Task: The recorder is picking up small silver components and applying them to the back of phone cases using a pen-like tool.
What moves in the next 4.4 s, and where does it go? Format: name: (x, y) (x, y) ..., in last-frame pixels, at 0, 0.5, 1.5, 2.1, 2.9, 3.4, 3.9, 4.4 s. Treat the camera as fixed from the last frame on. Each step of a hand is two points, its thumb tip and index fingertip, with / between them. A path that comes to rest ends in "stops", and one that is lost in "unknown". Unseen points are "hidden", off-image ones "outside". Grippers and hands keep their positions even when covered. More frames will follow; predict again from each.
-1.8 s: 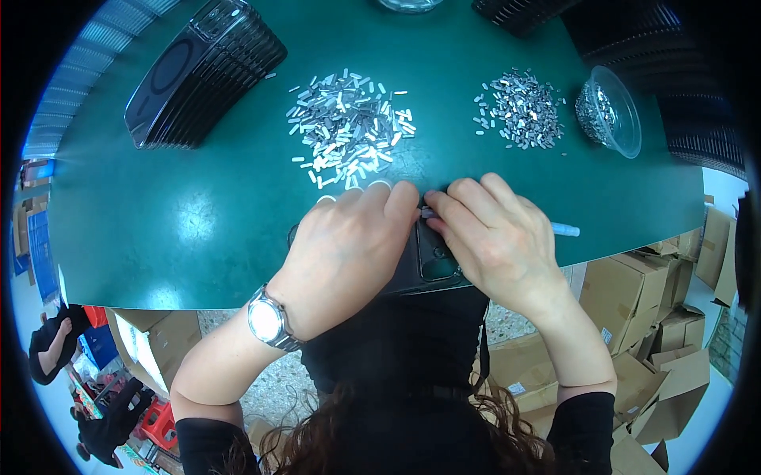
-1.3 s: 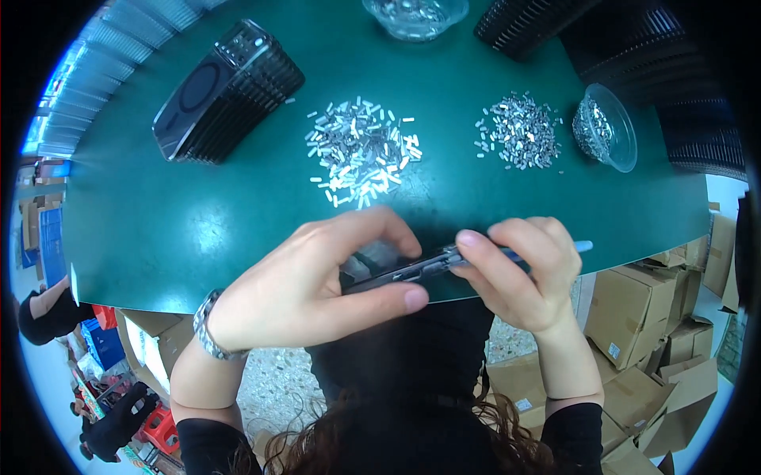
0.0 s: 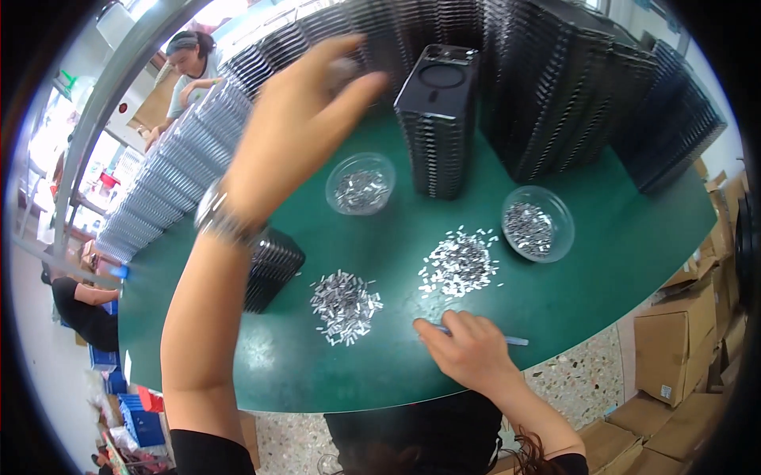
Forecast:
light blue pen-like tool: (478, 335) (476, 332) (548, 219) (580, 235) (449, 350) (446, 359) (452, 365) (455, 363)
dark phone case with clear camera window: (438, 81) (431, 67) (389, 395) (391, 394) (405, 384) stops
left hand: (378, 88)/(354, 39) (453, 32)/(421, 10) (385, 367)/(386, 364) (390, 366)/(390, 364) (398, 356)/(397, 354) (399, 361)/(396, 358) stops
right hand: (436, 338)/(421, 323) (429, 339)/(416, 320) (531, 225)/(535, 217) (548, 224)/(550, 227) (429, 356)/(425, 353) (425, 365)/(421, 357) (432, 363)/(427, 356) (432, 359)/(428, 348)

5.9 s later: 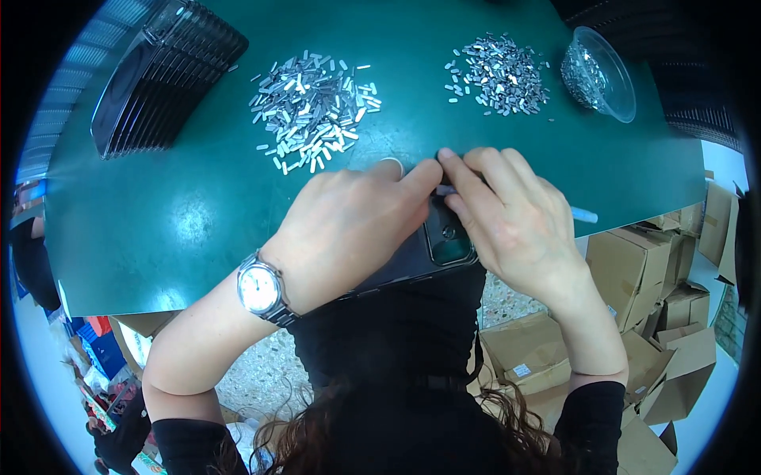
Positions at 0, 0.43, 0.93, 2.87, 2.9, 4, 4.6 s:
light blue pen-like tool: (516, 203) (512, 200) (525, 145) (442, 171) (443, 170) (471, 188) (471, 193)
dark phone case with clear camera window: (395, 247) (396, 242) (358, 253) (373, 242) (373, 242) (364, 239) (365, 243)
left hand: (410, 200)/(413, 182) (405, 194)/(396, 186) (345, 230)/(358, 207) (371, 197)/(361, 191) (370, 196)/(359, 190) (370, 188)/(350, 186) (372, 201)/(351, 195)
right hand: (455, 200)/(448, 159) (456, 201)/(447, 182) (482, 134)/(469, 108) (410, 186)/(409, 172) (408, 184)/(409, 170) (406, 187)/(399, 170) (407, 196)/(390, 162)

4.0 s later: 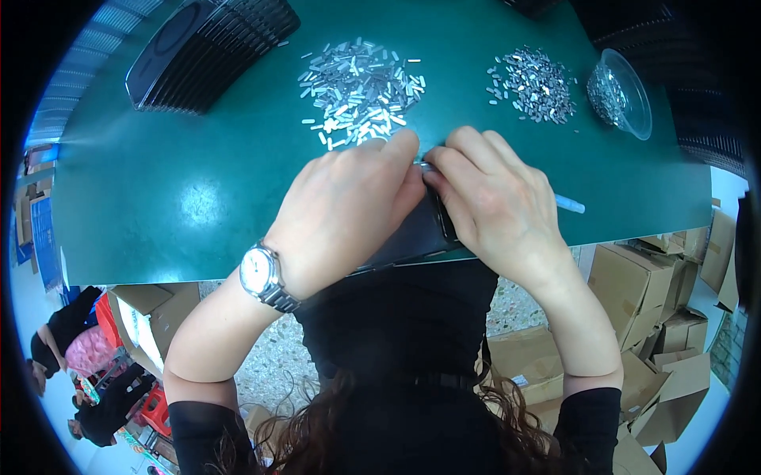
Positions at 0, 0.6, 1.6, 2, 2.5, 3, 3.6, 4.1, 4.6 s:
light blue pen-like tool: (504, 186) (504, 191) (531, 159) (518, 164) (525, 163) (511, 169) (516, 158) (469, 140) (453, 175)
dark phone case with clear camera window: (398, 226) (400, 229) (389, 195) outside (171, 31) stops
dark phone case with clear camera window: hidden hidden hidden hidden hidden hidden outside (335, 244) (372, 243)
left hand: (410, 176)/(392, 172) (410, 190)/(391, 180) (366, 216)/(367, 181) (222, 39)/outside (181, 68)/outside unknown
right hand: (444, 180)/(440, 163) (444, 188)/(432, 154) (450, 162)/(479, 112) (466, 168)/(438, 130) (465, 163)/(441, 129) (445, 173)/(425, 137) (454, 154)/(453, 125) (424, 133)/(424, 131) (403, 187)/(401, 180)

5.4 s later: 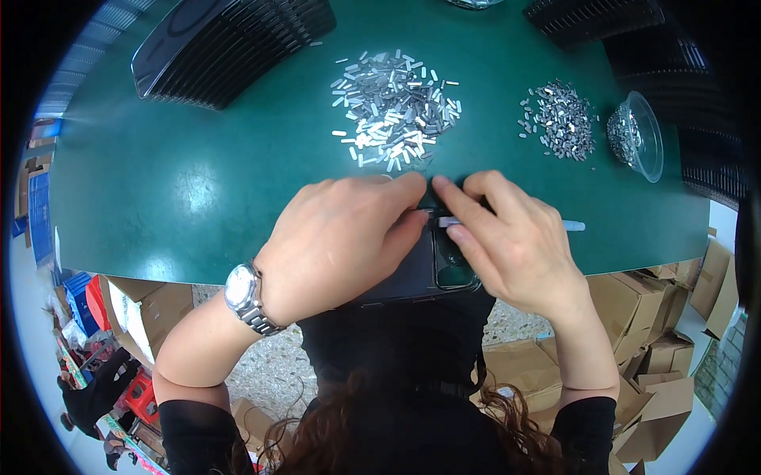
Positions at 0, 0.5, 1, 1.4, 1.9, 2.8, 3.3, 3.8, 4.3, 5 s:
light blue pen-like tool: (511, 223) (501, 227) (560, 167) (557, 173) (509, 230) (517, 231) (517, 232) (514, 227) (510, 226) (558, 208)
dark phone case with clear camera window: (398, 259) (393, 256) (408, 253) (416, 259) (408, 269) (393, 253) (398, 254) (397, 251) (393, 250) (430, 203)
left hand: (412, 219)/(391, 212) (408, 228)/(395, 217) (415, 233)/(417, 221) (414, 240)/(416, 227) (413, 229)/(407, 226) (426, 219)/(403, 217) (421, 213)/(417, 201) (415, 217)/(418, 201) (415, 215)/(401, 209) (411, 267)/(369, 191)
right hand: (451, 229)/(445, 189) (440, 227)/(438, 208) (529, 147)/(527, 136) (526, 162)/(523, 148) (467, 230)/(467, 216) (456, 227)/(451, 198) (459, 223)/(452, 190) (455, 217)/(454, 177) (451, 221)/(449, 204) (509, 193)/(515, 152)

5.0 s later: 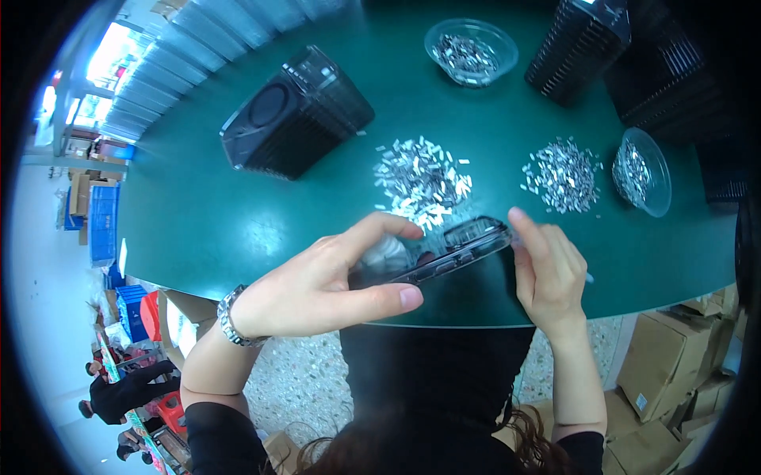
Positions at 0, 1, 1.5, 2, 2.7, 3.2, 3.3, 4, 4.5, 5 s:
light blue pen-like tool: (552, 258) (538, 263) (542, 260) (527, 221) (495, 244) (487, 255) (487, 257) (501, 269) (564, 207) (515, 258)
dark phone case with clear camera window: (434, 259) (253, 109) stops
dark phone case with clear camera window: (601, 12) (601, 12) outside (392, 306) (433, 296) (428, 297) (428, 298) (426, 294) (439, 292) (444, 287)
right hand: (513, 249)/(507, 215) (486, 249)/(492, 222) (485, 248)/(492, 225) (497, 206)/(490, 194) (467, 251)/(464, 238) (455, 257)/(454, 246) (456, 259)/(455, 248) (450, 269)/(459, 258) (533, 190)/(528, 179) (483, 259)/(484, 254)

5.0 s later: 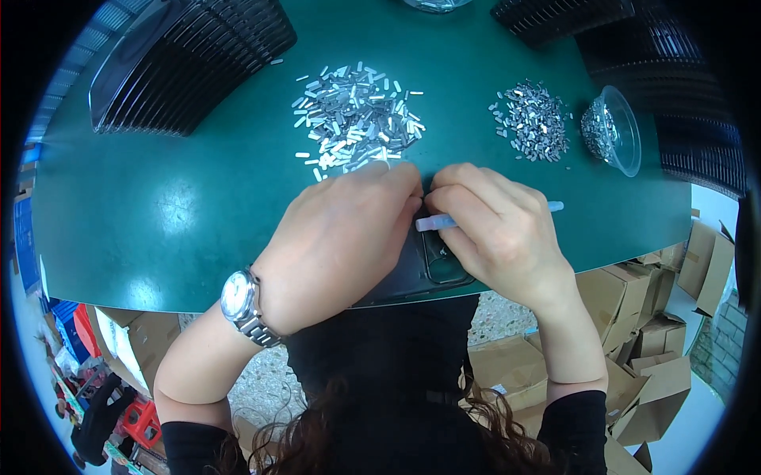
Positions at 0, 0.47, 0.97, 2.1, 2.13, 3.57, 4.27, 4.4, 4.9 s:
light blue pen-like tool: (487, 215) (479, 220) (503, 220) (510, 215) (511, 216) (520, 220) (559, 184) (553, 182) (479, 232)
dark phone case with clear camera window: (392, 252) (390, 256) (387, 255) (217, 17) outside hidden (134, 30) stops
dark phone case with clear camera window: hidden hidden hidden hidden hidden outside (372, 265) stops
left hand: (400, 203)/(396, 202) (411, 220)/(403, 200) (417, 214)/(405, 204) (214, 99)/outside (197, 80)/outside unknown
right hand: (443, 216)/(448, 210) (448, 216)/(447, 199) (447, 217)/(444, 187) (455, 203)/(457, 168) (454, 203)/(456, 168) (477, 199)/(483, 175) (524, 163)/(526, 160) (522, 159)/(526, 160) (434, 236)/(434, 225)

